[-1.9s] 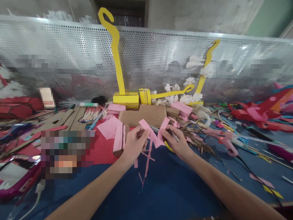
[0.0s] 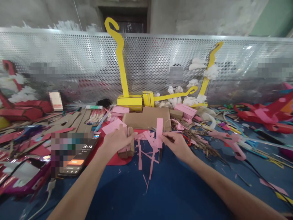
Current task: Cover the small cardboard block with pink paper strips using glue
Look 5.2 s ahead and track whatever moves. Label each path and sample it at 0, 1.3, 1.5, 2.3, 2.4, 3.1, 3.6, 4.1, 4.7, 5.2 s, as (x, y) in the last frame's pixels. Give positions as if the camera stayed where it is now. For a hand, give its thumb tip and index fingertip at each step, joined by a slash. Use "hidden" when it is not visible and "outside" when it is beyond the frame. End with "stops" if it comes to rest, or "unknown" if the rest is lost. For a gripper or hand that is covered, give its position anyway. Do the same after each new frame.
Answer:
small cardboard block partly covered in pink paper: (127, 144) (149, 141) (149, 141) (150, 141) (150, 141) (146, 140) (147, 140) stops
pink paper strip: (159, 133) (155, 143) (155, 143) (156, 143) (156, 143) (151, 139) (152, 141) (155, 142) stops
left hand: (136, 133)/(126, 131) (156, 137)/(148, 127) (156, 136)/(149, 128) (157, 138)/(151, 128) (157, 138)/(151, 128) (152, 132)/(148, 131) (153, 133)/(148, 129) (155, 136)/(149, 129) stops
right hand: (160, 137)/(161, 141) (155, 150)/(160, 151) (154, 150)/(160, 151) (157, 143)/(161, 147) (157, 144)/(161, 147) (155, 147)/(160, 149) (154, 148)/(160, 147) (156, 145)/(160, 149) stops

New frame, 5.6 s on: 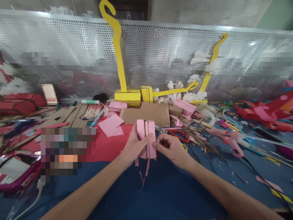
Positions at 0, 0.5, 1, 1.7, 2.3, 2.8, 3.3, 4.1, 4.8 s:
small cardboard block partly covered in pink paper: (146, 138) (146, 138) (140, 135) (137, 133) (138, 134) (136, 137) (138, 139) stops
pink paper strip: (152, 139) (158, 132) (164, 141) stops
pink hot glue gun: (227, 135) (227, 135) (227, 135) (212, 124) (223, 110) (169, 121) (170, 124) stops
left hand: (153, 133)/(145, 125) (149, 130)/(143, 123) (143, 127)/(142, 127) (140, 127)/(138, 122) (138, 126)/(139, 125) (139, 126)/(141, 131) stops
right hand: (153, 144)/(159, 148) (160, 133)/(162, 139) (232, 144)/(240, 144) (210, 130)/(222, 137) (216, 120)/(217, 128) (170, 130)/(175, 140) (169, 133)/(180, 144) stops

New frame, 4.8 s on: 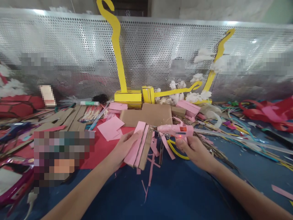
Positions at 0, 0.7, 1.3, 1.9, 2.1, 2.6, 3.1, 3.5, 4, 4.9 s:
small cardboard block partly covered in pink paper: (140, 145) (139, 144) stops
pink hot glue gun: (177, 130) (175, 132) (176, 131) (171, 143) (170, 146) (170, 142) (175, 132) (174, 134) (171, 142) (173, 137)
left hand: (142, 130)/(143, 136) (141, 130)/(144, 135) (140, 130)/(143, 135) (138, 127)/(142, 133) (137, 126)/(142, 133) (139, 129)/(142, 132) (141, 131)/(143, 135) (140, 130)/(143, 135) stops
right hand: (175, 139)/(185, 149) (177, 140)/(184, 153) (177, 141)/(183, 155) (173, 151)/(180, 164) (172, 154)/(180, 167) (171, 150)/(180, 164) (175, 139)/(182, 154) (174, 142)/(182, 157) (172, 150)/(180, 164) (173, 146)/(182, 162)

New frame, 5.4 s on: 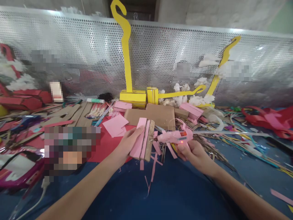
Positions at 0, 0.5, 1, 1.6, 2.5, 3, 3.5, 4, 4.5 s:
small cardboard block partly covered in pink paper: (143, 139) (142, 140) (142, 139) (139, 135) stops
pink hot glue gun: (177, 137) (180, 133) (179, 137) (175, 144) (242, 137) (232, 139) (233, 139) (231, 138) (231, 141)
right hand: (177, 145)/(185, 159) (179, 140)/(185, 155) (178, 144)/(186, 159) (175, 153)/(184, 164) (241, 142)/(236, 150) (230, 145)/(229, 152) (229, 145)/(240, 155) (226, 144)/(236, 153) (245, 158)/(250, 155)

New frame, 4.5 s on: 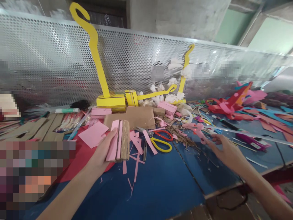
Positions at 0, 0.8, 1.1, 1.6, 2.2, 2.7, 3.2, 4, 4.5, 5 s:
small cardboard block partly covered in pink paper: (119, 141) (114, 136) (116, 138) (117, 139) (118, 139) (120, 137) (130, 139) stops
pink paper strip: (150, 142) (150, 142) (149, 142) (148, 140) (144, 130) (144, 135) (143, 138) (137, 138) stops
left hand: (119, 130)/(122, 133) (112, 127)/(117, 129) (113, 128)/(119, 130) (116, 128)/(120, 131) (116, 128)/(120, 131) (118, 131)/(123, 128) (126, 137)/(131, 135) (136, 147)/(132, 134) (137, 151)/(132, 135) (137, 152)/(133, 134)
right hand: (207, 141)/(210, 137) (146, 132)/(144, 129) (146, 135)/(145, 135) (142, 136)/(145, 135) (145, 131)/(148, 136) (144, 128)/(145, 128) (142, 131)/(145, 134) (138, 133)/(142, 137) stops

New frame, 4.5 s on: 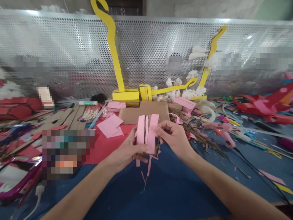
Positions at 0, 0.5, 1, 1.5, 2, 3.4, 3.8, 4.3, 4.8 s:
small cardboard block partly covered in pink paper: (146, 135) (146, 135) (146, 136) (148, 139) (149, 139) (150, 140) (149, 138) (144, 133) (150, 139)
pink paper strip: (152, 134) (153, 134) (153, 136) (155, 139) (156, 140) (156, 141) (155, 139) (150, 131) (156, 141)
left hand: (152, 146)/(147, 130) (153, 147)/(147, 128) (154, 150)/(149, 129) (153, 149)/(147, 127) (153, 148)/(146, 127) (153, 150)/(145, 126) (151, 147)/(146, 126) (146, 142)/(141, 120) (150, 150)/(149, 129)
right hand: (153, 128)/(157, 133) (153, 127)/(157, 132) (154, 127)/(159, 126) (161, 120)/(164, 123) (162, 121)/(163, 125) (160, 122)/(162, 119) (156, 126)/(158, 120) (148, 146)/(149, 124) (157, 126)/(158, 117)

